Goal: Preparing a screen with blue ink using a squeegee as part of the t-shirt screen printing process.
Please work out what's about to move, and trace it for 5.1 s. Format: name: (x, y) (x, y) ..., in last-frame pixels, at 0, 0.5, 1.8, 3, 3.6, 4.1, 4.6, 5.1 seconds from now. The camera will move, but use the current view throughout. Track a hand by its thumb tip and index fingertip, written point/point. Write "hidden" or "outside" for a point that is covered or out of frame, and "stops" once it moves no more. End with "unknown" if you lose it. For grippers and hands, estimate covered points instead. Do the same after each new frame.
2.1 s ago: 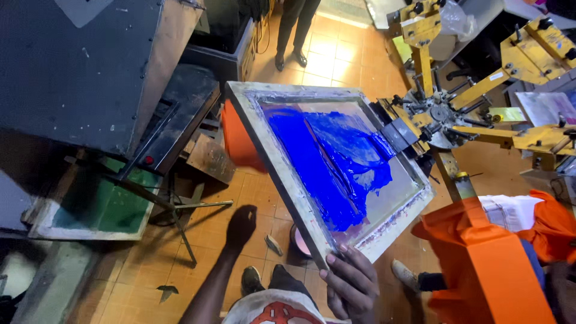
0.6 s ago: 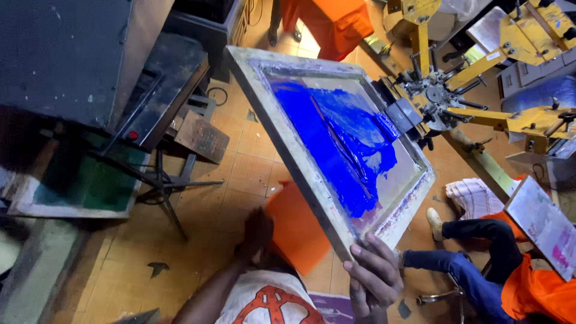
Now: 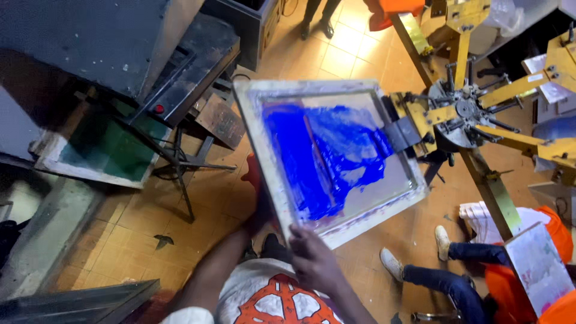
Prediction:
screen printing frame with blue ink: (331, 160) (328, 170) (316, 175) stops
small gray squeegee: (399, 137) (399, 137) (327, 180) (290, 218) (278, 186) (276, 171) (278, 198) (272, 160)
left hand: (262, 174)/(261, 173) (258, 189)/(248, 177) (254, 209)/(259, 215) (261, 208)/(261, 211) stops
right hand: (291, 257)/(295, 237) (280, 266)/(280, 261) (336, 164)/(337, 168) (299, 208)/(289, 203) (289, 184)/(275, 180) (292, 170)/(283, 163) (287, 199)/(275, 195) (287, 159)/(277, 152)

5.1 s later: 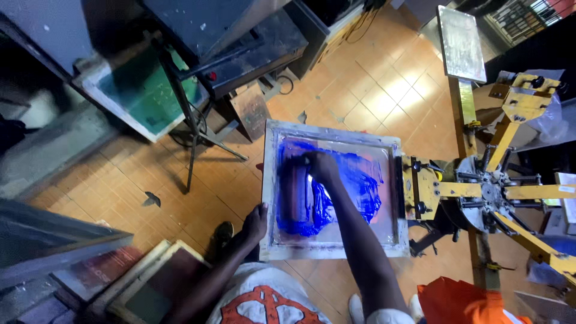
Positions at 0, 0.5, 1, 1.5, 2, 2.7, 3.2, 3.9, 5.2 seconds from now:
screen printing frame with blue ink: (333, 192) (330, 188) (331, 188) (340, 189) (344, 188) (341, 196) (340, 195) (395, 170) (397, 160)
small gray squeegee: (295, 164) (289, 198) (306, 178) (301, 153) (303, 230) (378, 198) (402, 193) (469, 176) (469, 176)
orange t-shirt: hidden hidden hidden (271, 183) (271, 183) (271, 183) (271, 183) (271, 183) (296, 182)
left hand: (267, 202)/(264, 208) (263, 201)/(261, 208) (269, 214)/(262, 229) (279, 222)/(275, 238) (281, 223)/(269, 243) (278, 226)/(272, 238) (274, 225)/(271, 235) (298, 220)/(298, 236) (278, 218)/(278, 203)
right hand: (310, 169)/(303, 158) (304, 199)/(294, 191) (319, 190)/(310, 178) (313, 164)/(303, 152) (314, 238)/(311, 228) (379, 205)/(381, 195) (377, 192)/(384, 188) (322, 273)/(322, 256) (346, 264)/(341, 249)

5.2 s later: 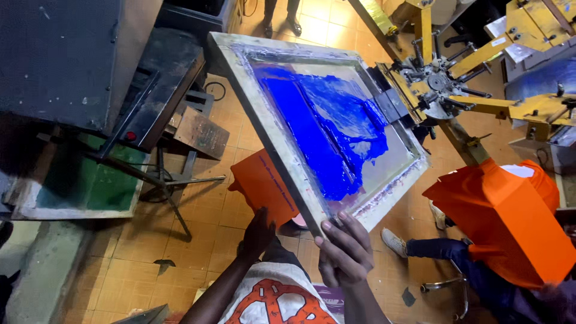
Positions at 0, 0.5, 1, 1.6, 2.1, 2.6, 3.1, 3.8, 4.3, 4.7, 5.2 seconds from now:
screen printing frame with blue ink: (322, 133) (322, 129) (326, 131) (324, 134) (319, 135) (321, 135) (325, 142) (312, 157) (319, 143) (329, 138) (327, 132)
orange t-shirt: (265, 187) (264, 188) (264, 187) (251, 165) (219, 92) (219, 92) (219, 92) hidden hidden hidden hidden
orange t-shirt: (508, 225) (508, 225) (508, 225) (508, 225) (508, 225) (508, 225) (304, 240) (243, 194) (255, 194) (268, 192) (269, 192)
left hand: (274, 220)/(266, 208) (275, 226)/(268, 207) (273, 225)/(267, 205) (239, 185)/(241, 173) (257, 202)/(256, 199) (261, 210)/(266, 207) (290, 244)/(288, 235) (253, 187)/(241, 174) (282, 215)/(270, 199) (276, 212)/(254, 200) (257, 220)/(260, 226)
right hand: (330, 247)/(319, 237) (326, 251)/(318, 236) (330, 250)/(319, 235) (324, 248)/(312, 235) (318, 249)/(306, 234) (319, 259)/(307, 237) (348, 285)/(331, 253) (292, 268)/(286, 263) (308, 273)/(307, 266) (328, 255)/(331, 256) (324, 244)/(328, 248)

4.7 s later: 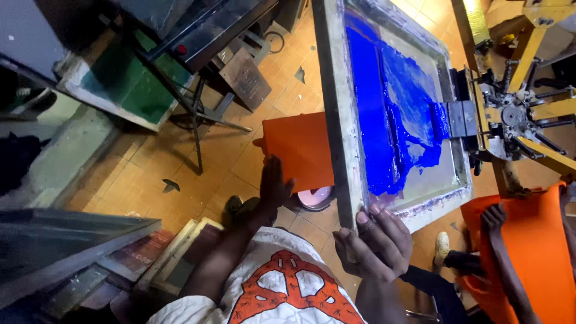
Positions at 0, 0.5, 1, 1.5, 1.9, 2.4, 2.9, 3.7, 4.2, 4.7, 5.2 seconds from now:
screen printing frame with blue ink: (396, 112) (397, 106) (386, 94) (361, 116) (359, 128) (381, 103) (342, 146) (335, 152) (335, 152) (337, 147) (338, 146)
small gray squeegee: (456, 120) (456, 120) (456, 120) (456, 120) (456, 120) (456, 120) (456, 120) (408, 137) (374, 146) (304, 145) (272, 132)
orange t-shirt: (300, 150) (300, 151) (295, 146) (278, 150) (274, 151) (288, 153) (259, 136) hidden hidden hidden hidden
left hand: (295, 177)/(279, 157) (274, 177)/(274, 184) (280, 187)/(275, 187) (276, 186)/(272, 189) (278, 187)/(277, 192) (283, 188)/(278, 193) (278, 182)/(279, 187) (270, 177)/(271, 183) (268, 176)/(270, 185) (271, 182)/(274, 194) (272, 182)/(275, 195)
right hand: (341, 230)/(345, 232) (343, 218)/(346, 224) (331, 206)/(333, 207) (295, 225)/(293, 221) (294, 239)/(292, 235) (309, 219)/(314, 218) (344, 185)/(344, 168) (407, 143)/(401, 120) (375, 151)/(386, 120) (318, 129)/(327, 129) (296, 137)/(286, 131)

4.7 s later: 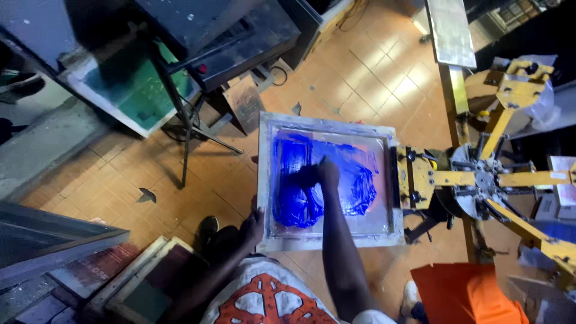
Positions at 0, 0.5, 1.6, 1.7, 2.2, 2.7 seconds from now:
small gray squeegee: (304, 176) (281, 158) (279, 208) (286, 216) (280, 147) (279, 199)
right hand: (313, 163)/(320, 165) (293, 167)/(284, 160) (306, 221)/(292, 212) (311, 219)/(300, 207) (301, 158)/(290, 151) (309, 199)/(303, 190)

